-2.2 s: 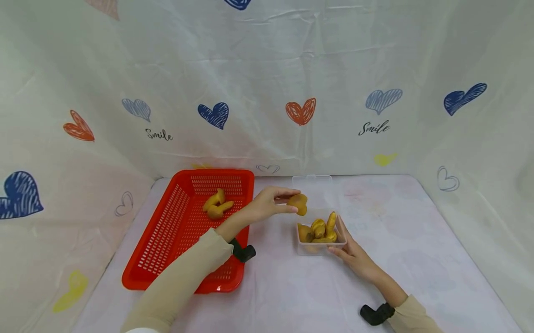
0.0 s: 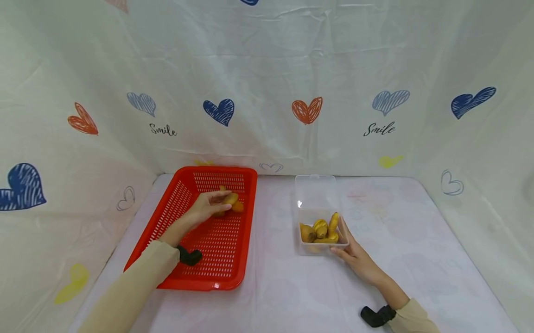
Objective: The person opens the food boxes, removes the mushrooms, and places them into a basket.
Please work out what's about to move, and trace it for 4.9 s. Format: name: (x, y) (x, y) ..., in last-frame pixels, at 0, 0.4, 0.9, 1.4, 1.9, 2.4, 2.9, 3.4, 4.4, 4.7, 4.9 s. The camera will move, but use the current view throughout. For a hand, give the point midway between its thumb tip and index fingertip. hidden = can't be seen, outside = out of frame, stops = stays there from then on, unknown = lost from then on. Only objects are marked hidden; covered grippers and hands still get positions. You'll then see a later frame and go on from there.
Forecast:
yellow-brown mushroom: (234, 203) (234, 207) (231, 220) (229, 229) stops
left hand: (227, 199) (227, 205) (223, 210) (224, 209) (238, 193) (278, 191) (312, 215) (326, 231) (324, 227) stops

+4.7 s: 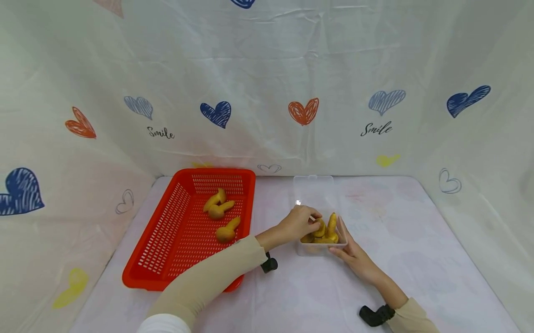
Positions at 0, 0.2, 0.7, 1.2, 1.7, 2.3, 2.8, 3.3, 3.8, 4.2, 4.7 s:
yellow-brown mushroom: (320, 228) (320, 228) (320, 226) (320, 223) (319, 222) (317, 220) stops
left hand: (320, 224) (320, 224) (319, 224) (318, 220) (315, 215) (311, 214) stops

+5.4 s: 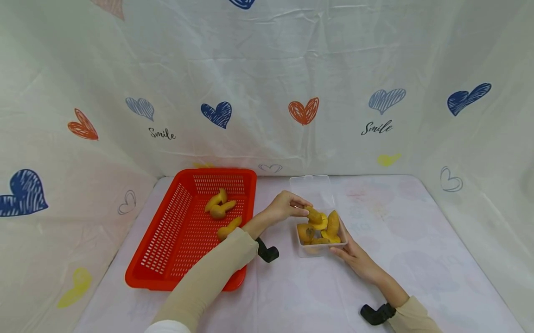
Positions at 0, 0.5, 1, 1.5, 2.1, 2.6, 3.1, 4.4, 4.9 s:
yellow-brown mushroom: (315, 217) (315, 217) (314, 217) (314, 216) (315, 213) (317, 212) (317, 209) (233, 195) (222, 213)
left hand: (309, 212) (307, 212) (306, 211) (304, 209) (303, 207) (304, 207) (304, 203) (216, 191) (206, 209)

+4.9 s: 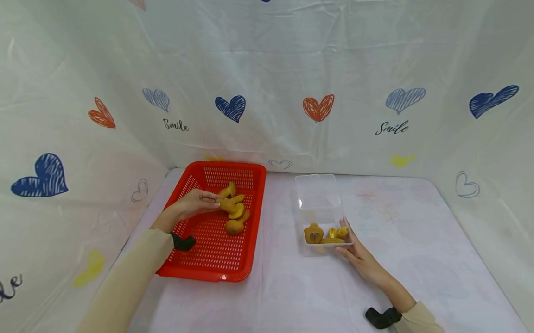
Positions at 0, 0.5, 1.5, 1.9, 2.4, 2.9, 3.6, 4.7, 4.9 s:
yellow-brown mushroom: (339, 232) (339, 232) (339, 232) (339, 232) (339, 232) (349, 230) (346, 228) (334, 201) (322, 194)
left hand: (216, 202) (210, 214) (246, 182) (295, 190) (339, 215) (351, 234) (349, 231) (328, 192) (313, 186)

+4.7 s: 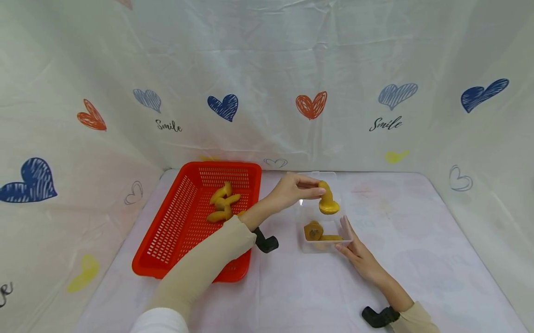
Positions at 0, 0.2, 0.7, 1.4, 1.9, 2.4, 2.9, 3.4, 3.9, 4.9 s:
yellow-brown mushroom: (327, 199) (315, 192) (271, 186) (237, 185) (239, 193) (235, 196) stops
left hand: (322, 190) (308, 184) (260, 177) (223, 179) (226, 189) (224, 192) (219, 181) (252, 171) (301, 195) (333, 235)

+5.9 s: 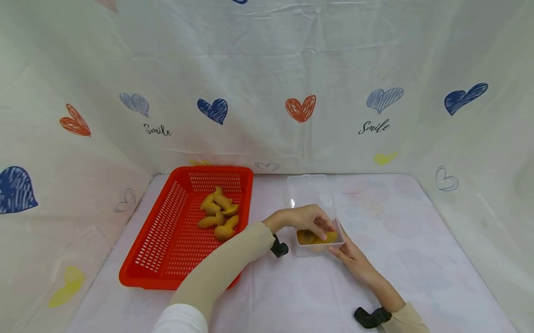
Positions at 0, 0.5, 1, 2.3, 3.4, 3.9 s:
yellow-brown mushroom: (325, 237) (329, 232) (325, 215) (229, 183) (195, 208) (194, 211)
left hand: (329, 238) (334, 225) (326, 204) (219, 172) (189, 198) (189, 200)

